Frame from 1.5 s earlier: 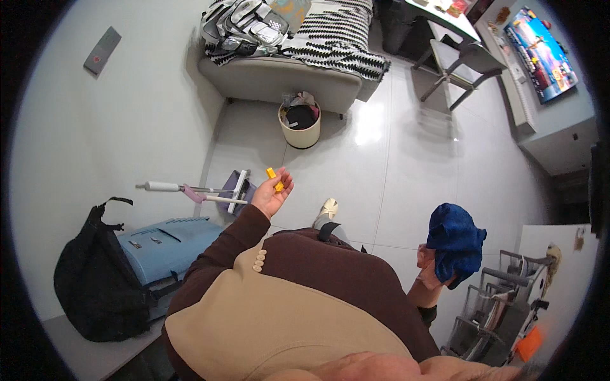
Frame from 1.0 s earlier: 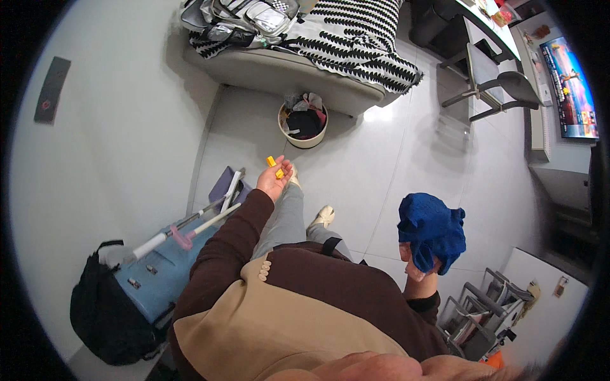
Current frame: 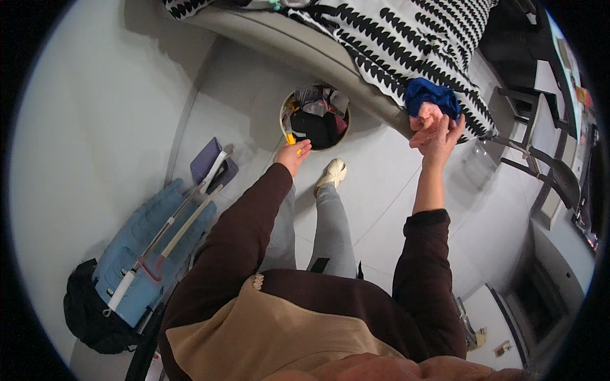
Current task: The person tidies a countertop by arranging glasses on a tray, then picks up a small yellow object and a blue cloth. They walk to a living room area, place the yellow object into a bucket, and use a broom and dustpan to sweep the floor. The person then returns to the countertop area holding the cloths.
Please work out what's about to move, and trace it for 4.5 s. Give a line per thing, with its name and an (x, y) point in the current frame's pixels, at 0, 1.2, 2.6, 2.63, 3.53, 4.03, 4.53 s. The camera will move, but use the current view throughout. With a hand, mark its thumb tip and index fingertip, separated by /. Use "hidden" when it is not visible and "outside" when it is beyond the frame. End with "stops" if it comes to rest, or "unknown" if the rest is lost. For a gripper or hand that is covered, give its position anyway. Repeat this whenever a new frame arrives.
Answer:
left hand: (302, 142)/(297, 138) (289, 132)/(308, 139) (263, 131)/(264, 131) (260, 135)/(261, 136) (282, 113)/(281, 112) (279, 114)/(276, 114) (268, 115)/(265, 115)
right hand: (445, 118)/(459, 116) (322, 141)/(321, 134) (385, 196)/(376, 191) (394, 203)/(386, 197) (348, 129)/(348, 131) (350, 133)/(352, 135) (351, 141)/(353, 143)

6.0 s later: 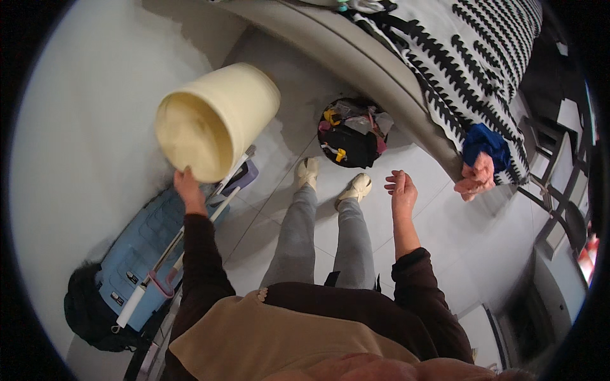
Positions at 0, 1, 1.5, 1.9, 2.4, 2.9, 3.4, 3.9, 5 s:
cream plastic bucket: (215, 120) (236, 104) stops
clear plastic wrapper: hidden (268, 130) (308, 115) (310, 106) (340, 118) (333, 127) (333, 127) (333, 127) hidden
left hand: (189, 166)/(189, 161) (267, 136)/(270, 136) (317, 125)/(318, 120) (303, 112)/(302, 107) (339, 121)/(346, 114) (324, 107)/(325, 103) (322, 116)/(324, 121) (340, 103)/(338, 103) (316, 137)/(316, 132)
right hand: (401, 172)/(392, 174) (368, 241)/(368, 238) (385, 230)/(386, 228) (376, 233)/(378, 231) (351, 131)/(352, 113) (341, 138)/(347, 122) (340, 139)/(347, 122) (338, 141)/(346, 124) (358, 156)/(354, 147)

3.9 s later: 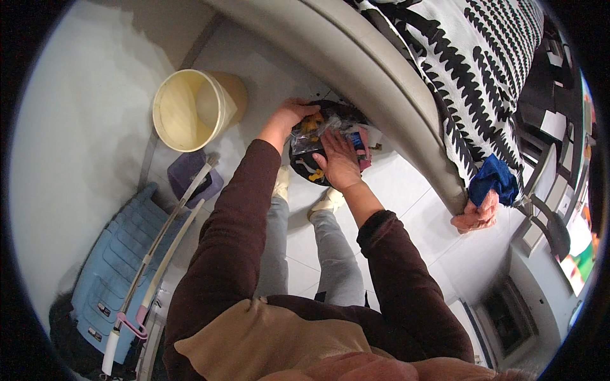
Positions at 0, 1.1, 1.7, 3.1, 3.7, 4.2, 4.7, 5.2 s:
black bin with trash bag: (327, 143) (323, 157) (318, 156) (258, 199) stops
white broom with metal handle: (160, 234) (160, 234) (160, 234) (160, 234) (160, 234) (177, 211) (206, 235) (273, 263)
purple long-handled dustpan: (194, 177) (194, 177) (194, 177) (194, 177) (157, 218) (160, 220) (179, 260) (241, 319)
left hand: (318, 109)/(316, 109) (289, 153)/(289, 147) (278, 157)/(273, 147) (211, 215)/(214, 212) (145, 309)/(134, 303) (153, 298)/(140, 290) (196, 339)/(188, 334) (289, 379)/(278, 380)
right hand: (315, 155)/(325, 135) (340, 177)/(336, 168) (358, 166)/(355, 163) (308, 211)/(315, 211) (140, 330)/(124, 315) (130, 332)/(124, 326) (181, 366)/(172, 352) outside

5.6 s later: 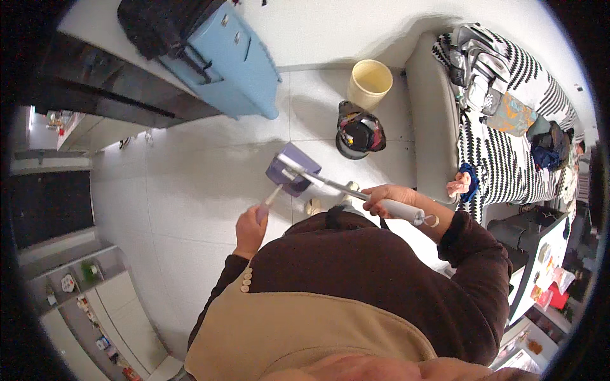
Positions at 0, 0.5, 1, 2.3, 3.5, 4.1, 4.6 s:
white broom with metal handle: (338, 188) (336, 136) (333, 103) (379, 226) (404, 169) (405, 203) (389, 215)
purple long-handled dustpan: (294, 170) (281, 186) (279, 176) (276, 198) (330, 210) (316, 201) (297, 209)
left hand: (265, 211)/(260, 207) (251, 218)/(239, 211) (242, 235)/(230, 231) (234, 219)/(235, 222) (291, 242)/(289, 244) (277, 238)/(276, 239) (261, 241)/(260, 242)
right hand: (367, 196)/(360, 200) (342, 168)/(340, 160) (326, 107)/(327, 107) (391, 271)/(392, 272) (410, 195)/(416, 187) (411, 237)/(412, 232) (389, 244)/(392, 240)

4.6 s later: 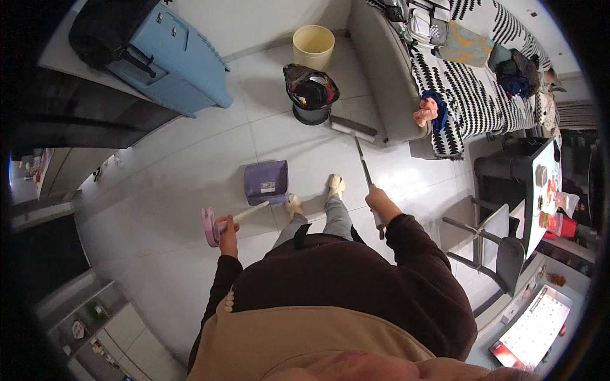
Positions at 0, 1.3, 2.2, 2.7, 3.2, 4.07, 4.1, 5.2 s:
white broom with metal handle: (365, 170) (319, 183) (388, 171) (389, 168) (360, 197) (365, 193) (363, 195) (347, 190)
purple long-handled dustpan: (266, 183) (261, 209) (287, 187) (317, 169) (317, 165) (304, 167) (304, 168) (292, 170)
left hand: (228, 216)/(229, 219) (215, 257)/(217, 260) (241, 223)/(240, 224) (283, 184)/(276, 173) (286, 174)/(279, 165) (271, 186)/(265, 186) (271, 186)/(265, 187) (259, 192)/(253, 189)
right hand: (370, 192)/(372, 189) (356, 209)/(348, 198) (420, 203)/(415, 193) (395, 206)/(399, 191) (382, 241)/(381, 223) (379, 240)/(382, 223) (376, 241)/(379, 224) (375, 241)/(373, 221)

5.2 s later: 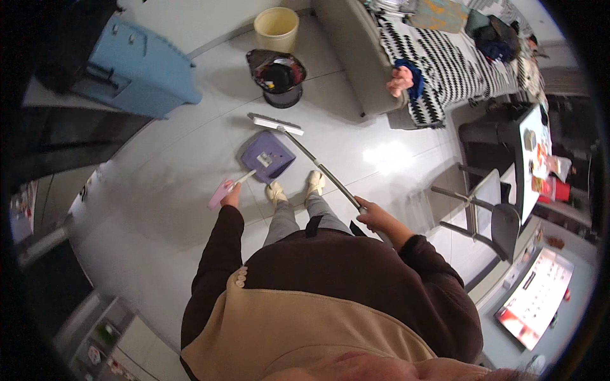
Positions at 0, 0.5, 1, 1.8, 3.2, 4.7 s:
white broom with metal handle: (324, 170) (341, 186) (369, 184) (367, 193) (365, 188) (359, 174)
purple long-handled dustpan: (267, 156) (269, 157) (281, 155) (271, 157) (279, 58) (294, 43)
left hand: (237, 183)/(231, 182) (231, 176)/(228, 178) (233, 159)/(232, 162) (213, 168)/(211, 167) (283, 103)/(273, 103) (285, 121)/(280, 118)
right hand: (359, 219)/(355, 199) (371, 240)/(368, 218) (363, 214)/(365, 200) (371, 238)/(374, 218) (371, 234)/(373, 217) (375, 248)/(380, 234)

